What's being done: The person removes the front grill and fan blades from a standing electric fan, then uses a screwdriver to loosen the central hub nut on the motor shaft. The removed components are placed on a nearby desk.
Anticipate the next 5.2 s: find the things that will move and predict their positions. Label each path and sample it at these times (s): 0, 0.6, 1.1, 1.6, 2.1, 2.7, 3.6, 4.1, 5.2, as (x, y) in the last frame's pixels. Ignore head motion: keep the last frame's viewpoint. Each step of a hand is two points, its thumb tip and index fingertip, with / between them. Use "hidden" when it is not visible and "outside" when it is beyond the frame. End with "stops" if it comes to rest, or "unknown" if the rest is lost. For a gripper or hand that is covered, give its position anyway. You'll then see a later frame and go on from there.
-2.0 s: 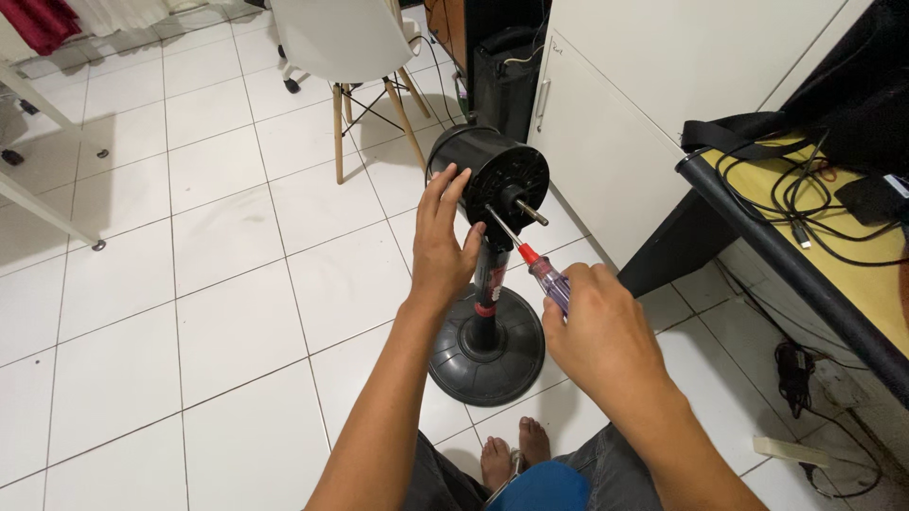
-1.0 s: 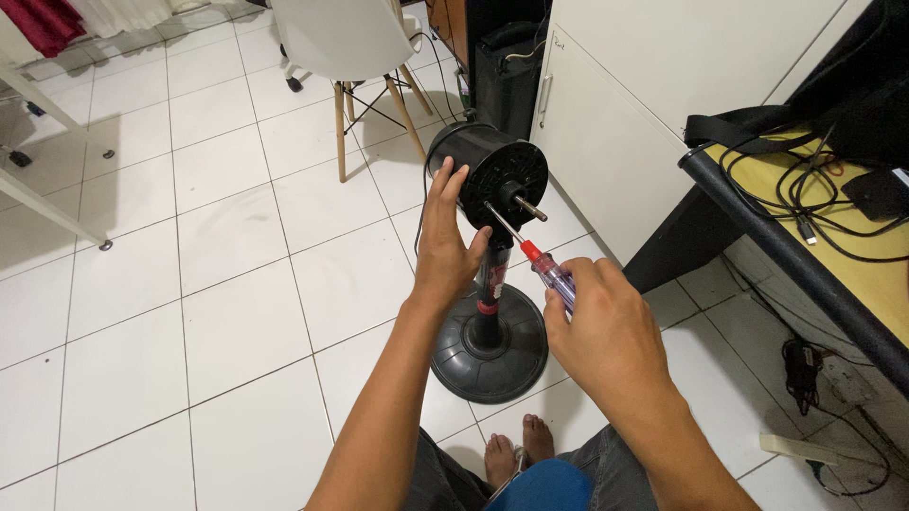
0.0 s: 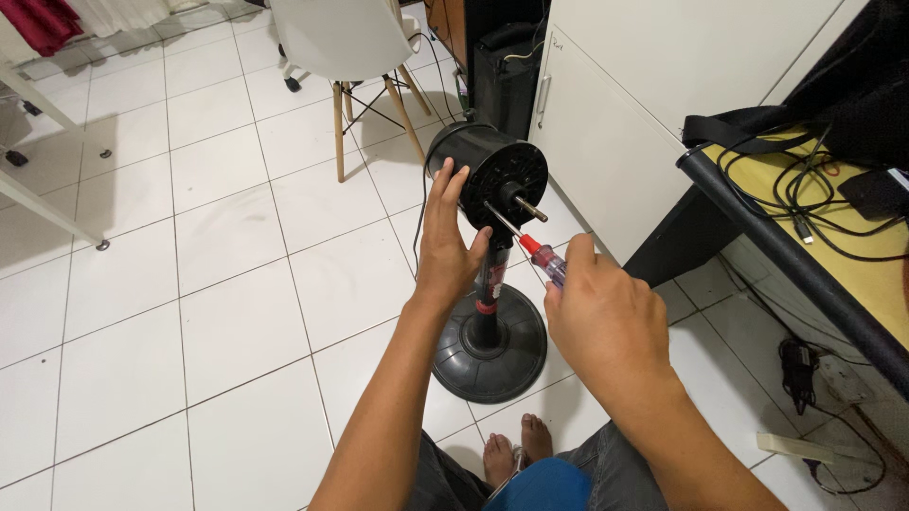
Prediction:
screwdriver with purple and red handle: (543, 257) (544, 259) (545, 263) (540, 259) (538, 249) (534, 242) (528, 250) (533, 238) (532, 239)
left hand: (489, 233)/(466, 170) (490, 232)/(469, 171) (489, 233)/(468, 172) (486, 232)/(463, 171) (486, 250)/(476, 205) (483, 244)/(474, 199) (476, 245)/(473, 206) (468, 244)/(462, 209) (490, 228)/(454, 144)
right hand: (550, 289)/(581, 274) (548, 285)/(573, 274) (549, 292)/(569, 279) (547, 292)/(561, 262) (548, 285)/(558, 245) (541, 273)/(552, 241) (539, 290)/(537, 265) (544, 265)/(575, 239) (548, 274)/(570, 243)

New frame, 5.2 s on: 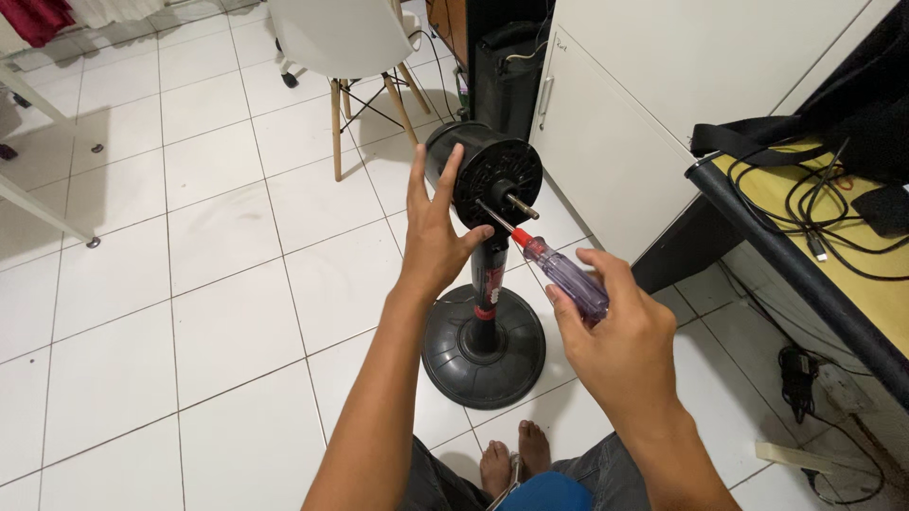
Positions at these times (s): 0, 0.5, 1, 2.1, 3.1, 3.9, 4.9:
screwdriver with purple and red handle: (540, 251) (550, 294) (559, 311) (564, 316) (574, 331) outside outside
black standing fan body with motor housing: (486, 177) (497, 191) (506, 197) (505, 194) (497, 186) stops
small metal screw: hidden hidden hidden (496, 237) (497, 242) outside outside
left hand: (494, 236)/(459, 149) (501, 252)/(494, 186) (507, 261)/(483, 185) (497, 244)/(481, 184) (498, 241)/(495, 240) outside outside
right hand: (555, 287)/(579, 257) (563, 335)/(587, 306) (572, 352)/(587, 324) (581, 360)/(592, 331) (595, 377)/(609, 348) outside outside

